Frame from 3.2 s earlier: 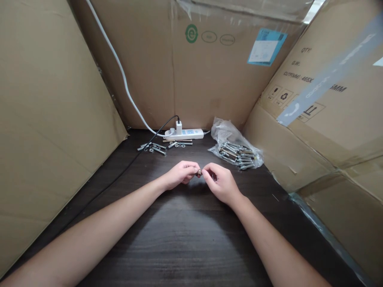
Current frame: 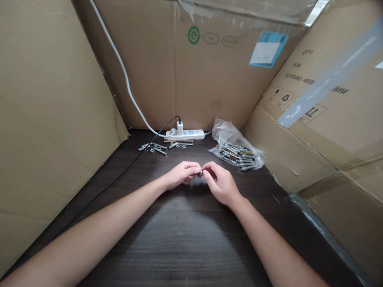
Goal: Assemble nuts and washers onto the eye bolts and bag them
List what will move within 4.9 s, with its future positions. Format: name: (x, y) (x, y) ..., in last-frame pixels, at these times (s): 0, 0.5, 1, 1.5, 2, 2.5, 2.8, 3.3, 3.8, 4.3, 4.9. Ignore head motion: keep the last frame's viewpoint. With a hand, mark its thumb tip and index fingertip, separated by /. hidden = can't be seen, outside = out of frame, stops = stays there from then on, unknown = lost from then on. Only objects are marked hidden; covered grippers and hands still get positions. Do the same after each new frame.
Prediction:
right hand: (205, 173)/(202, 174) (205, 172)/(203, 178) (205, 173)/(203, 178) (205, 173)/(204, 179) (204, 173)/(204, 180) (205, 173)/(203, 178) (204, 173)/(204, 181) (205, 173)/(203, 178) (204, 174)/(204, 182) (205, 173)/(203, 177) (204, 174)/(205, 182)

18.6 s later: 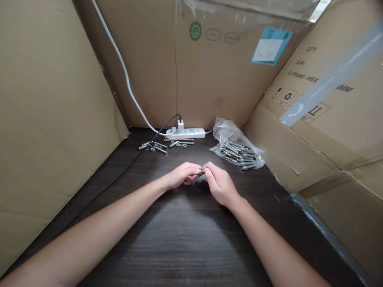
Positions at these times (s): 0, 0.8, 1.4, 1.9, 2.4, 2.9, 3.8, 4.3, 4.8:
metal bolt with nut and washer: (202, 171) (202, 172) (202, 171) (201, 164) (227, 153) (239, 146) hidden hidden hidden
left hand: (202, 171)/(193, 177) (204, 171)/(193, 177) (203, 166)/(195, 176) (200, 165)/(201, 167) (202, 170)/(202, 167) (199, 171)/(200, 171) (185, 165)/(188, 165) (142, 154)/(145, 147) (146, 157)/(148, 155)
right hand: (206, 170)/(203, 177) (206, 171)/(205, 181) (206, 169)/(205, 179) (200, 174)/(199, 172) (226, 157)/(224, 155) (239, 148)/(237, 147) (218, 159)/(214, 158) (164, 155)/(164, 152) (163, 156)/(163, 156)

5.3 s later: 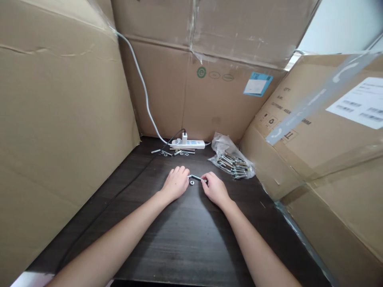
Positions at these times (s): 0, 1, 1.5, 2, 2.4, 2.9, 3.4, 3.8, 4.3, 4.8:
long silver bolt: (197, 178) (199, 178) (200, 178) (199, 180) (202, 183) (202, 183) (205, 176) (204, 177) (198, 183) (198, 181)
left hand: (187, 178)/(189, 178) (193, 180)/(194, 179) (194, 180)/(194, 179) (193, 181)/(196, 180) (196, 184)/(200, 183) (198, 185)/(201, 183) (189, 183)/(191, 181) (189, 185)/(190, 186) (191, 179)/(189, 183) (192, 179)/(191, 184)
right hand: (203, 181)/(202, 181) (206, 181)/(204, 179) (204, 181)/(209, 182) (203, 185)/(203, 186) (200, 186)/(199, 179) (201, 185)/(197, 181) (211, 175)/(207, 176) (212, 175)/(210, 180) (205, 183)/(202, 189) (206, 181)/(202, 187)

